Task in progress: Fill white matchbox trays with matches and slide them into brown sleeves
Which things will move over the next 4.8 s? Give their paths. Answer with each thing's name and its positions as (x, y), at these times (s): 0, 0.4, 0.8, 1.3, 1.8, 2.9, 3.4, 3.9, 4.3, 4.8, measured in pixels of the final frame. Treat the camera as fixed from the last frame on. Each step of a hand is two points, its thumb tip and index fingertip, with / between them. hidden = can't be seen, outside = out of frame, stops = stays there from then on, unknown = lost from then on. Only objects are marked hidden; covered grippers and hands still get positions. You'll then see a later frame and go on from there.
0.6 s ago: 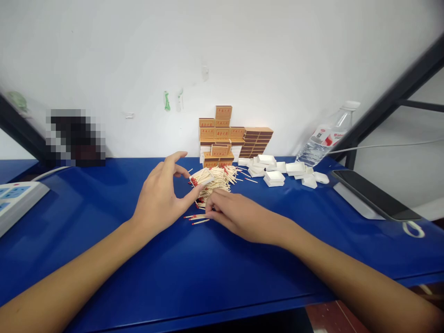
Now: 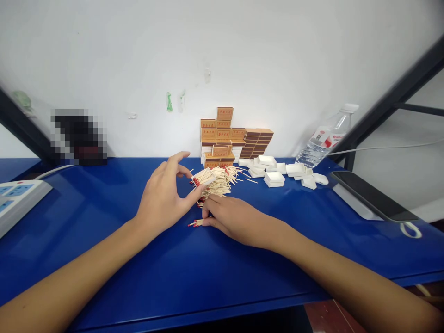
white tray of matches: (203, 178) (203, 177) (215, 196) (223, 224) (224, 224) (225, 225) (226, 226) (227, 232) stops
small bunch of matches: (198, 223) (204, 221) (229, 189) (224, 218) (224, 222) (224, 221) (224, 221) hidden hidden hidden
left hand: (201, 186)/(191, 155) (201, 186)/(191, 155) (211, 204)/(211, 171) (220, 235)/(229, 192) (215, 228)/(215, 217) (211, 220)/(213, 224) (222, 225)/(219, 222) (217, 226)/(225, 228) (220, 233)/(225, 235) (219, 243)/(224, 229)
right hand: (200, 223)/(205, 220) (210, 221)/(215, 221) (235, 188)/(240, 193) (230, 216)/(236, 219) (233, 219)/(236, 217) (231, 219)/(237, 220) (231, 222)/(237, 224) (236, 223)/(237, 224) (235, 227)/(238, 227) (236, 231)/(235, 232)

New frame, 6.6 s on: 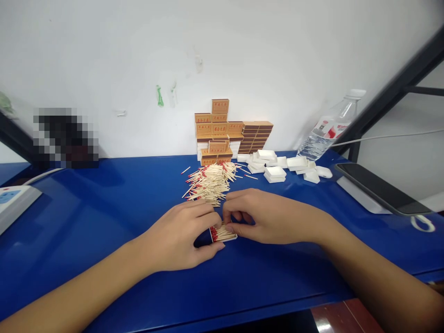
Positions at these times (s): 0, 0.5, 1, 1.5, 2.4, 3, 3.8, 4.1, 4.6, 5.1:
red-tipped match: (251, 177) (251, 177) (251, 177) (251, 177) (250, 176) (250, 177) (244, 174) (230, 195) (224, 223) hidden
left hand: (222, 243)/(218, 235) (226, 245)/(220, 236) (225, 244)/(217, 234) (225, 244)/(221, 235) (222, 240)/(225, 226) (222, 238)/(226, 227) (227, 244)/(224, 219) (220, 236)/(214, 221) stops
right hand: (235, 228)/(239, 232) (228, 230)/(236, 229) (232, 230)/(242, 233) (227, 229)/(239, 231) (249, 173)/(253, 176) (253, 177)/(259, 181) (248, 172)/(250, 175) (234, 193)/(240, 198) (230, 224)/(232, 228) (231, 224)/(235, 227)

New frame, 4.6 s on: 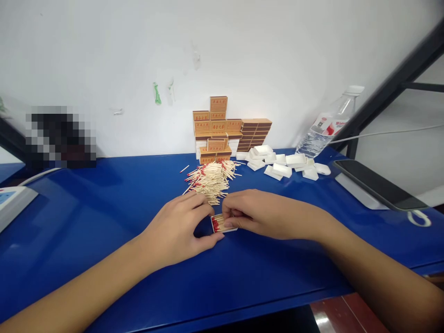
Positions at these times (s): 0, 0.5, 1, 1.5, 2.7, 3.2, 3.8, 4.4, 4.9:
red-tipped match: hidden hidden (224, 193) (232, 192) (232, 193) (232, 194) (222, 221) hidden hidden
right hand: (230, 222)/(232, 226) (231, 222)/(235, 225) (227, 193)/(232, 194) (240, 192)/(245, 196) (234, 193)/(238, 195) (237, 195)/(240, 198) (234, 230)/(237, 229) (232, 229)/(236, 230) (230, 225)/(234, 226)

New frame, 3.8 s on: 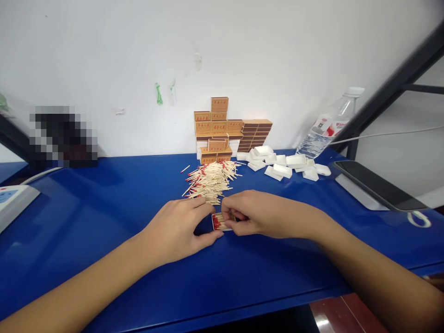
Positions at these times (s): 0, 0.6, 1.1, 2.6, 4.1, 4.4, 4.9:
right hand: (234, 230)/(238, 228) (233, 228)/(237, 230) (231, 225)/(234, 226) (240, 228)/(246, 224) (235, 228)/(244, 231) (229, 228)/(240, 226) (229, 227)/(237, 225)

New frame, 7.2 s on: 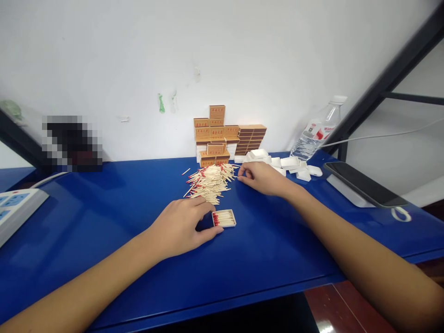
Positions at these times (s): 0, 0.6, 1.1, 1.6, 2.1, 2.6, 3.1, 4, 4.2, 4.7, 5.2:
white tray of matches: (223, 218) (222, 215) (220, 214) (220, 214) (220, 213) (221, 215) (221, 214) (221, 214) (221, 214) (220, 215) (216, 196)
red-tipped match: (237, 177) (237, 173) (220, 211) hidden hidden hidden hidden hidden hidden hidden hidden
empty white tray: (268, 174) (268, 174) (268, 174) (268, 174) (268, 174) (268, 174) (270, 174) (259, 176) (269, 174) stops
brown matchbox sleeve: (259, 127) (259, 127) (259, 127) (259, 127) (259, 127) (259, 127) (259, 127) (259, 127) (259, 127) (258, 126) (274, 114)
left hand: (220, 227)/(214, 217) (219, 224)/(212, 216) (216, 221)/(207, 215) (216, 222)/(210, 215) (217, 222)/(209, 216) (217, 223)/(210, 215) (219, 224)/(215, 208) (216, 222)/(213, 211) (217, 222)/(214, 212) (216, 225)/(213, 212) (212, 205)/(209, 193)
right hand: (241, 178)/(241, 179) (240, 174)/(241, 176) (231, 212)/(234, 215) (223, 216)/(229, 216) (223, 215)/(228, 217) (226, 213)/(232, 216) (271, 174)/(277, 172) (256, 176)/(258, 177) (270, 166)/(273, 167) (255, 135)/(257, 125) (271, 120)/(276, 109)

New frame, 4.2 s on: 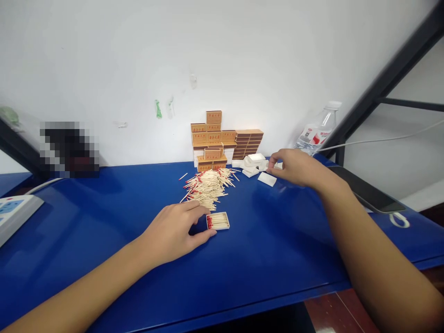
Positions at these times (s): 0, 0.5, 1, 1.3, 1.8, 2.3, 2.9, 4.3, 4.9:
white tray of matches: (218, 221) (217, 222) (213, 202) (205, 189) (205, 187) (202, 186) (208, 192) (210, 198) (213, 188)
brown matchbox sleeve: (256, 131) (255, 131) (270, 120) (231, 169) (225, 181) (219, 183) (214, 181) (214, 194) (219, 185)
left hand: (214, 230)/(210, 218) (212, 232)/(210, 219) (208, 212)/(205, 200) (204, 200)/(198, 187) (204, 197)/(198, 182) (202, 194)/(199, 181) (205, 195)/(200, 183) (212, 203)/(208, 192) (211, 193)/(207, 185)
right hand: (268, 172)/(271, 172) (252, 140)/(255, 130) (267, 126)/(272, 114) (237, 181)/(231, 167) (233, 195)/(223, 176) (228, 199)/(219, 177) (217, 185)/(213, 178) (223, 194)/(211, 189) (224, 189)/(214, 178)

